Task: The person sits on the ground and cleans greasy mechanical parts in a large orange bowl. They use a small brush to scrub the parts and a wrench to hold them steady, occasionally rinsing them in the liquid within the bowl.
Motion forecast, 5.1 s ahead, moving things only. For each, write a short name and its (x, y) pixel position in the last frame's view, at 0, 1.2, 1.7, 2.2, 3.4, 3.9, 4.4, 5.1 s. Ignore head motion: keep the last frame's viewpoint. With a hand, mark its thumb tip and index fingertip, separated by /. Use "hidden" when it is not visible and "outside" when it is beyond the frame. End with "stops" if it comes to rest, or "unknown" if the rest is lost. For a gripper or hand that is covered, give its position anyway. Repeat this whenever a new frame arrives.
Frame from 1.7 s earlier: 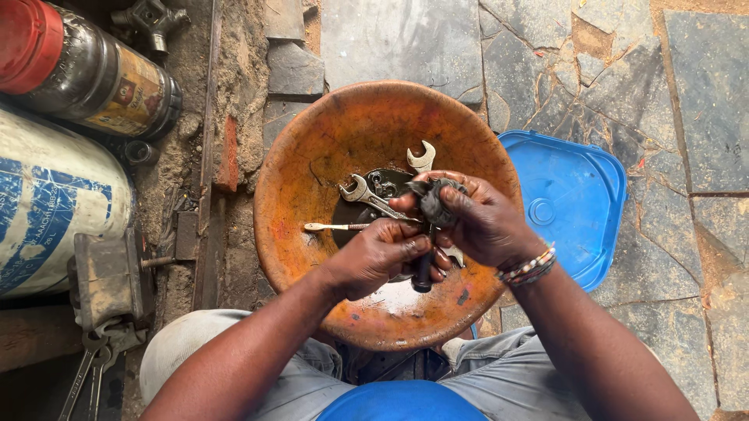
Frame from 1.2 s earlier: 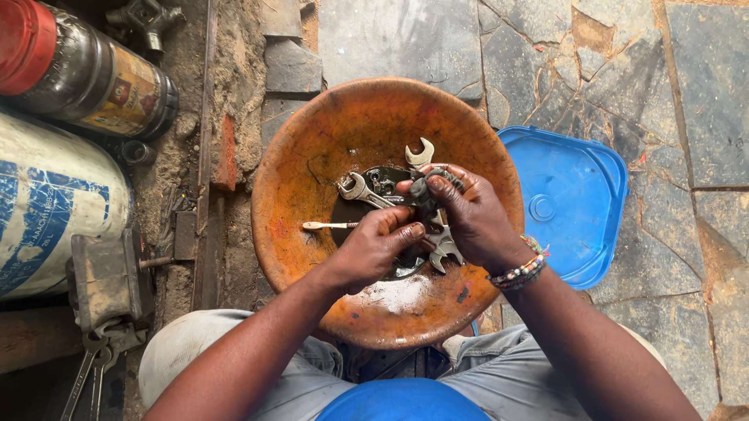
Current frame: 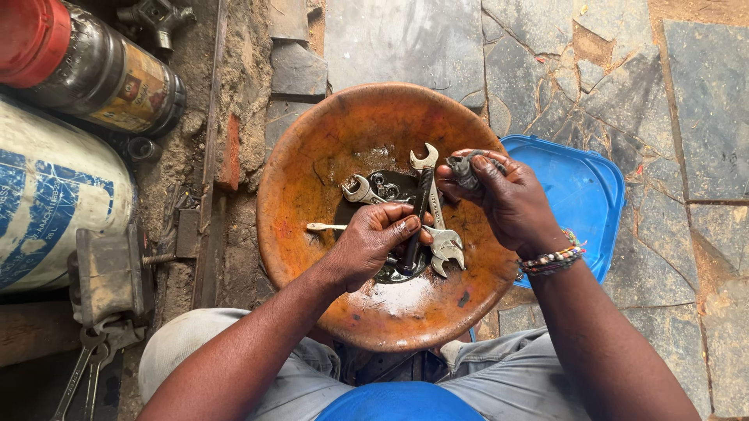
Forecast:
long black bolt: (418, 219) (417, 235) (418, 223) (414, 222) (413, 243) (400, 214) (326, 171) (359, 198)
dark grey scrubbing rag: (468, 171) (438, 189) (466, 178) (448, 181) (436, 198) (459, 183) (451, 193) (451, 193)
cream toothbrush: (344, 227) (344, 227) (344, 227) (344, 227) (344, 227) (344, 227) (379, 225) (416, 221)
left hand: (416, 220)/(430, 221) (432, 233)/(426, 235) (415, 218)/(433, 224) (414, 220)/(426, 224) (432, 247)/(439, 244) (401, 201)/(412, 198) (318, 144)/(332, 138) (356, 166)/(372, 155)
right hand: (474, 159)/(454, 157) (430, 185)/(420, 176) (458, 170)/(447, 162) (475, 168)/(439, 158) (427, 204)/(416, 192) (450, 191)/(453, 172) (398, 239)/(390, 218) (420, 231)/(393, 202)

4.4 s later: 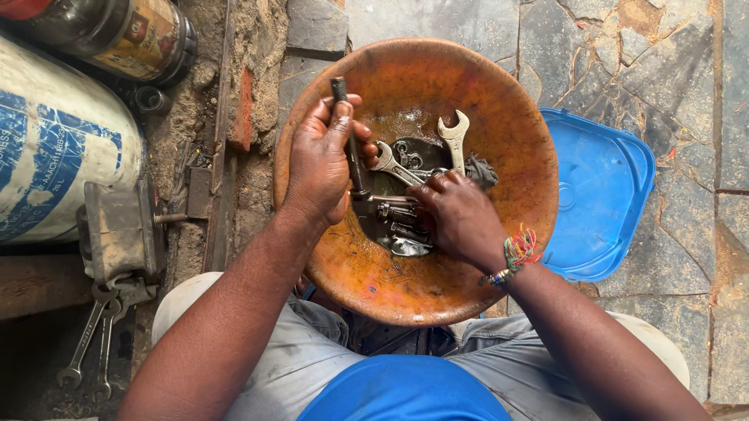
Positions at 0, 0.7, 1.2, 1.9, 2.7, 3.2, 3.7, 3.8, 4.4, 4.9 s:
long black bolt: (350, 139) (383, 170) (398, 192) (409, 198) (407, 209) (406, 205) (403, 204) (405, 199) (390, 181) (402, 200)
cream toothbrush: (407, 200) (448, 198) (471, 167) (497, 162) (484, 172) (468, 174) (486, 173) (473, 162) (459, 204) (483, 163)
left hand: (344, 108)/(358, 103) (382, 136)/(400, 125) (416, 167)/(421, 142) (413, 160)/(429, 143) (408, 166)/(425, 142) (408, 163)/(427, 143) (406, 160)/(421, 140) (410, 160)/(426, 140) (399, 152)/(398, 115) (407, 164)/(418, 136)
right hand: (419, 216)/(412, 194) (443, 210)/(418, 177) (476, 179)/(465, 164) (478, 165)/(474, 161) (470, 174)/(469, 169) (463, 177)/(462, 172) (468, 174)/(466, 167) (465, 173)/(462, 168) (438, 217)/(415, 190) (461, 162)/(459, 157)

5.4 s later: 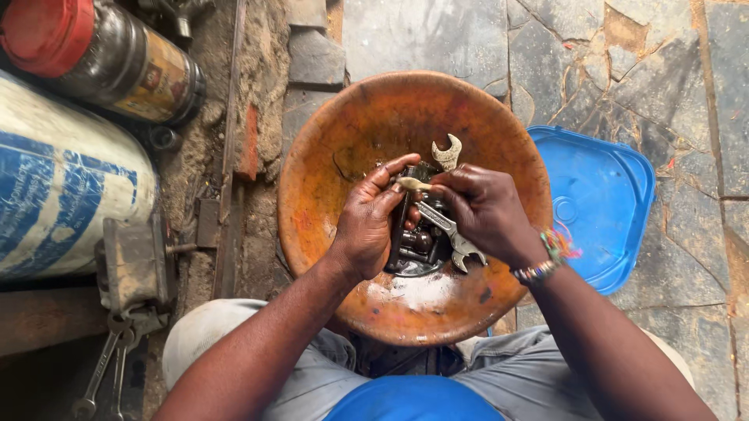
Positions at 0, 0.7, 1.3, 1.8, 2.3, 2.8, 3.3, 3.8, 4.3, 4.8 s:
long black bolt: (398, 222) (396, 223) (400, 223) (399, 226) (376, 206) (393, 221) (397, 227) (402, 230) (399, 225) (402, 231)
cream toothbrush: (447, 192) (457, 189) (459, 186) (465, 190) (446, 227) (445, 196) (464, 189) stops
left hand: (401, 188)/(414, 160) (397, 188)/(406, 161) (407, 196)/(414, 167) (396, 196)/(412, 170) (387, 185)/(386, 140) (407, 199)/(406, 155) (404, 203)/(409, 164) (408, 206)/(414, 170) (400, 199)/(409, 167) (398, 200)/(409, 170)
right hand: (441, 195)/(440, 190) (448, 186)/(445, 182) (452, 193)/(450, 187) (448, 191)/(446, 186) (416, 242)/(394, 217) (441, 193)/(438, 186) (446, 189)/(442, 184) (455, 192)/(451, 185) stops

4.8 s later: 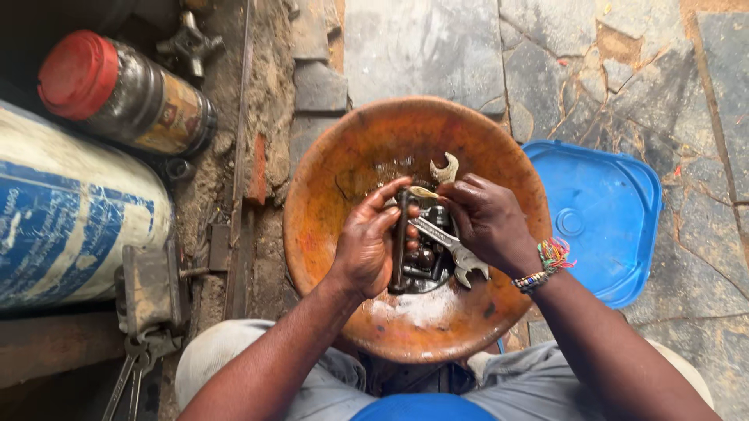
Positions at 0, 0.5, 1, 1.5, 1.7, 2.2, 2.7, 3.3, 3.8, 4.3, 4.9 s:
long black bolt: (400, 240) (403, 246) (394, 242) (373, 217) (374, 216) (384, 230) (392, 236) (399, 240) (391, 236) (389, 242) (392, 233)
cream toothbrush: (456, 200) (460, 194) (463, 208) (448, 226) (442, 243) (436, 196) (464, 205) (450, 199) (452, 196) (439, 209) (442, 198)
left hand: (395, 209)/(405, 181) (406, 214)/(418, 190) (391, 207)/(405, 181) (375, 193)/(380, 162) (383, 199)/(379, 159) (396, 204)/(392, 166) (397, 206)/(398, 170) (394, 209)/(406, 178) (387, 206)/(400, 177) (395, 215)/(400, 180) (393, 207)/(403, 178)
right hand: (447, 203)/(444, 195) (448, 195)/(446, 190) (446, 204)/(439, 196) (436, 230)/(417, 215) (415, 251)/(400, 234) (426, 197)/(426, 190) (437, 196)/(436, 190) (441, 196)/(439, 191) (438, 196)/(437, 193) (432, 205)/(430, 198) (436, 201)/(435, 195)

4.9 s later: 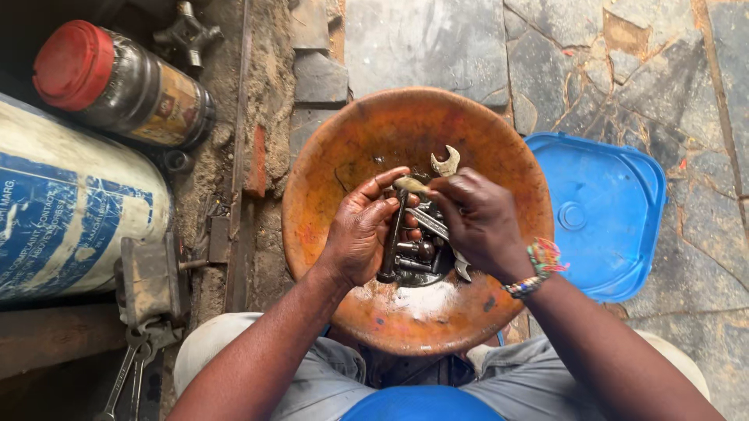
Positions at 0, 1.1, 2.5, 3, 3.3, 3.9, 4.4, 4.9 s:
long black bolt: (394, 230) (376, 215) (397, 234) (398, 234) (396, 231) (398, 236) stops
cream toothbrush: (445, 195) (441, 236) (469, 200) (461, 193) (463, 194) (467, 197) (458, 199) (467, 192)
left hand: (395, 204)/(406, 175) (380, 192)/(378, 162) (407, 207)/(404, 178) (403, 209)/(406, 178) (395, 200)/(404, 175) (395, 201)/(412, 183) (394, 198)/(407, 175) (412, 215)/(416, 186)
right hand: (438, 198)/(438, 192) (427, 237)/(409, 224) (447, 201)/(445, 196) (446, 195)/(443, 191) stops

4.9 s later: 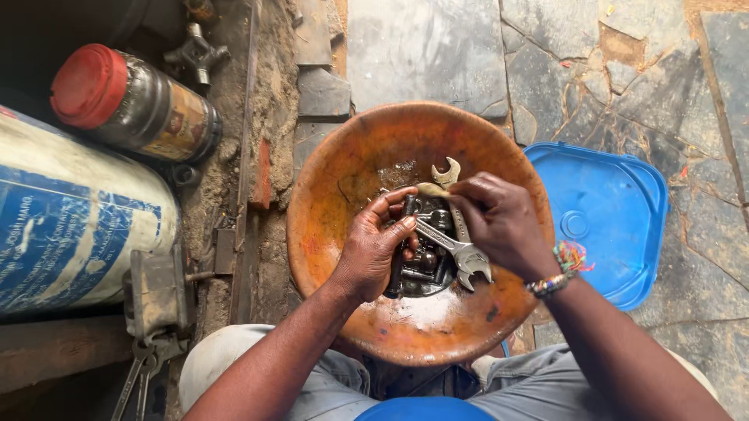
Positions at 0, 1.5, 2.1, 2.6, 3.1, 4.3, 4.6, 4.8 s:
long black bolt: (400, 246) (368, 210) (481, 146) (509, 147) (505, 156) (502, 164) (458, 175) (437, 178)
cream toothbrush: (465, 199) (442, 210) (461, 206) (461, 206) (461, 206) (461, 206) (461, 206) hidden
silver open-ended wrench: (433, 234) (433, 234) (433, 234) (400, 251) stops
small flat dark brown piece: hidden hidden hidden hidden hidden (435, 208) (450, 212) (433, 212)
left hand: (412, 223)/(416, 194) (360, 181)/(359, 166) (418, 201)/(414, 197) (428, 251)/(412, 246) (456, 247)/(447, 232) (423, 208)/(419, 207) (434, 218)/(425, 215) (420, 217)/(411, 216)
right hand: (449, 201)/(446, 197) (437, 224)/(437, 212) (500, 174)/(492, 184) (520, 166)/(507, 177) (519, 174)/(504, 183) (510, 179)/(497, 187) (471, 199)/(466, 201) (455, 204)/(451, 206)

